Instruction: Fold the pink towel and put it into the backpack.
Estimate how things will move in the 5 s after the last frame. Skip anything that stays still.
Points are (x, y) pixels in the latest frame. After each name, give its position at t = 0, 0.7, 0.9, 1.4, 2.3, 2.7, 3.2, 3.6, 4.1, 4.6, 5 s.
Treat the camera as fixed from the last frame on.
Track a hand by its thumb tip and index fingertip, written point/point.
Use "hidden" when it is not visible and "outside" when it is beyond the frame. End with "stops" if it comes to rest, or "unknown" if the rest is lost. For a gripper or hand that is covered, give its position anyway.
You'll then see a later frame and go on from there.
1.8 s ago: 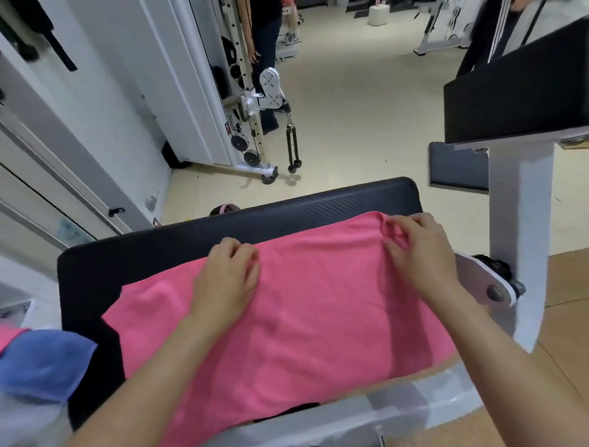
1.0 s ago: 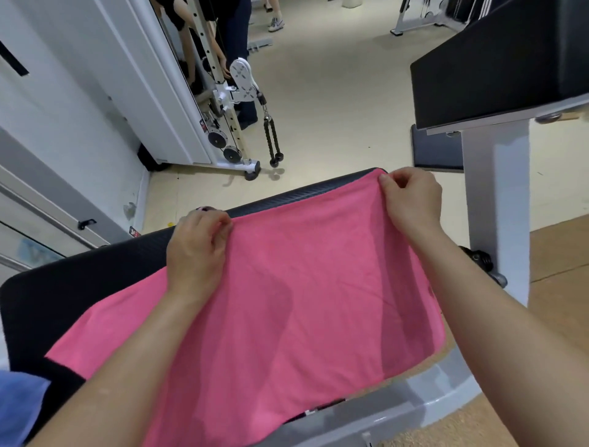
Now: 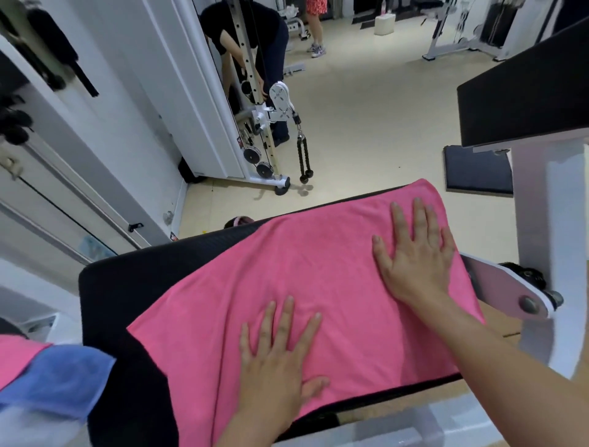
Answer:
pink towel: (308, 309) (328, 299) (320, 300) (267, 339) (244, 336) (240, 339) (249, 292) (245, 302) (255, 327) (247, 339) (258, 328)
left hand: (327, 387)/(313, 317) outside/(179, 435) (193, 446)/(182, 445) outside (120, 442)/(113, 384) outside/(122, 384) (106, 382)/(112, 352) (150, 408)/(146, 367) (135, 444)/(119, 419) (104, 440)/(113, 420) (102, 275)/(102, 269)
right hand: (377, 237)/(397, 205) (193, 313)/(182, 293) (156, 318)/(138, 295) (132, 282)/(126, 282) (127, 274)/(131, 269) (128, 256)/(131, 261) (120, 257)/(124, 249) (112, 304)/(119, 265) (103, 330)/(100, 293) outside/(141, 445) (129, 439)/(139, 445)

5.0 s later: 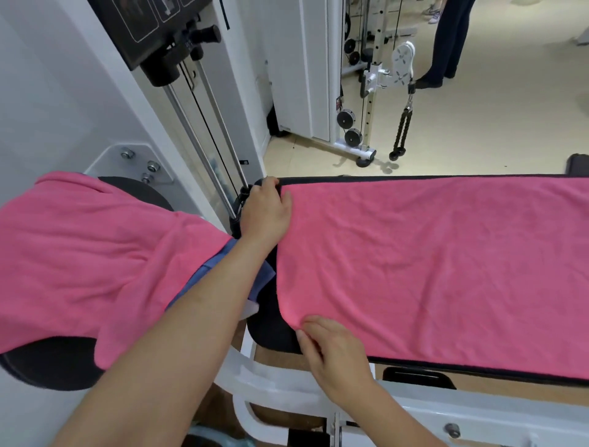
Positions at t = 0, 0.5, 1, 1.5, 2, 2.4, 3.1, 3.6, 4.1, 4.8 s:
pink towel: (437, 275) (472, 272) (561, 281) (569, 286) (526, 282) (518, 280) (578, 297) outside (428, 310) (411, 271)
left hand: (285, 190)/(278, 185) (287, 186)/(279, 193) (429, 159)/(442, 139) outside outside outside (497, 184)/(523, 161) (310, 340)/(312, 310) (332, 233)/(340, 225) (332, 176)/(335, 170)
right hand: (300, 330)/(299, 337) (305, 323)/(307, 339) (497, 340)/(493, 330) outside outside outside outside unknown

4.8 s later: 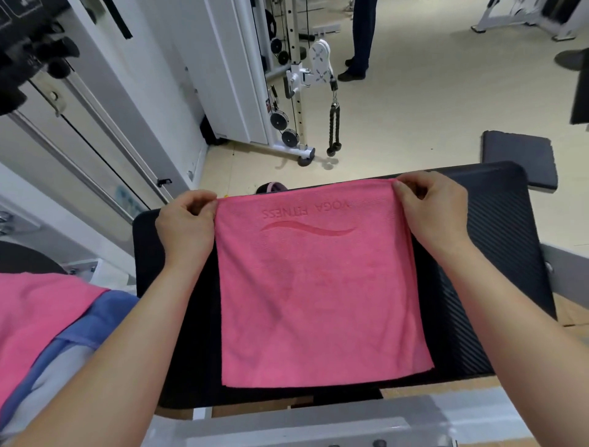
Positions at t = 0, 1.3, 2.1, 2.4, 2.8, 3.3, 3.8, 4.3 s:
pink towel: (320, 288) (316, 286) (314, 316) (310, 305) (313, 299) (310, 283) (309, 261) (307, 259)
left hand: (215, 200)/(218, 193) (225, 381)/(225, 372) (207, 425)/(218, 416) (207, 375)/(216, 365) (207, 353)/(218, 348) (192, 284)/(200, 280) (204, 230)/(210, 231) (207, 228)/(198, 219)
right hand: (398, 178)/(395, 174) (414, 360)/(429, 374) (447, 434)/(441, 400) (394, 420)/(404, 403) (396, 395)/(408, 395) (439, 334)/(441, 308) (406, 208)/(403, 209) (400, 201)/(405, 202)

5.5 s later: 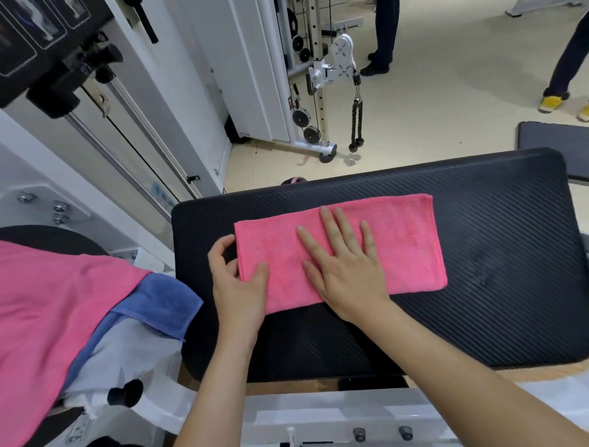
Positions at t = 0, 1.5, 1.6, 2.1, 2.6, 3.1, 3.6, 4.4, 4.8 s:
pink towel: (341, 251) (366, 257) (367, 257) (361, 251) (361, 260) (366, 266) (383, 223) (356, 305) (354, 301)
left hand: (265, 260)/(236, 237) (375, 253)/(380, 234) (383, 262)/(379, 238) (386, 267)/(379, 226) (344, 233)/(337, 211) (388, 229)/(381, 218) (347, 235)/(372, 193) (338, 331)/(343, 312) (326, 291)/(323, 319)
right hand: (307, 256)/(305, 222) (399, 256)/(410, 237) (405, 254)/(416, 237) (410, 254)/(409, 232) (383, 268)/(391, 234) (382, 269)/(402, 226) (420, 223)/(397, 211) (389, 313)/(383, 299) (379, 287)/(385, 281)

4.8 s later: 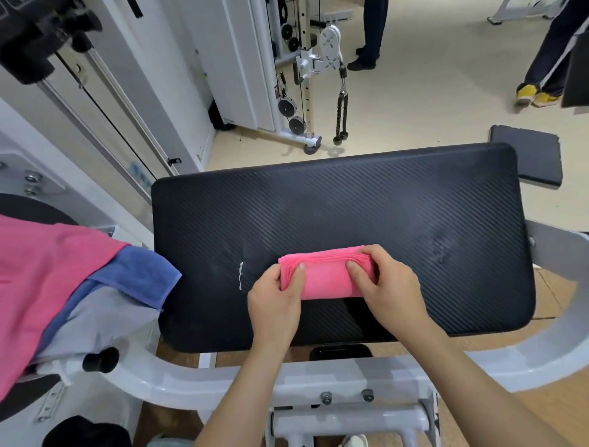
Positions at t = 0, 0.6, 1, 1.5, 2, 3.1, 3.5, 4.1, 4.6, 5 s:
pink towel: (326, 274) (325, 267) (326, 259) (305, 283) outside outside outside outside outside outside
black backpack: (83, 433) (83, 433) (83, 433) (83, 433) (83, 433) (83, 433) (83, 433) outside outside outside
left hand: (300, 264)/(297, 289) (331, 288)/(338, 264) (342, 279)/(336, 246) (294, 258)/(304, 258) outside outside outside outside outside outside
right hand: (349, 261)/(355, 256) (348, 252)/(356, 248) (365, 292)/(352, 248) (317, 285)/(307, 273) outside outside outside outside outside outside

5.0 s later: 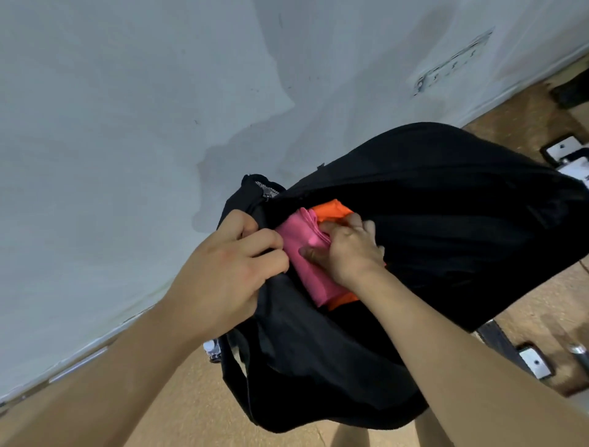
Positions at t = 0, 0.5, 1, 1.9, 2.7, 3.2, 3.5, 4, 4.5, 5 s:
black backpack: (377, 277) (376, 261) outside stops
left hand: (242, 269)/(277, 270) (336, 237)/(360, 188) (350, 275)/(387, 240) unknown
right hand: (300, 247)/(318, 224) (380, 206)/(365, 229) outside unknown

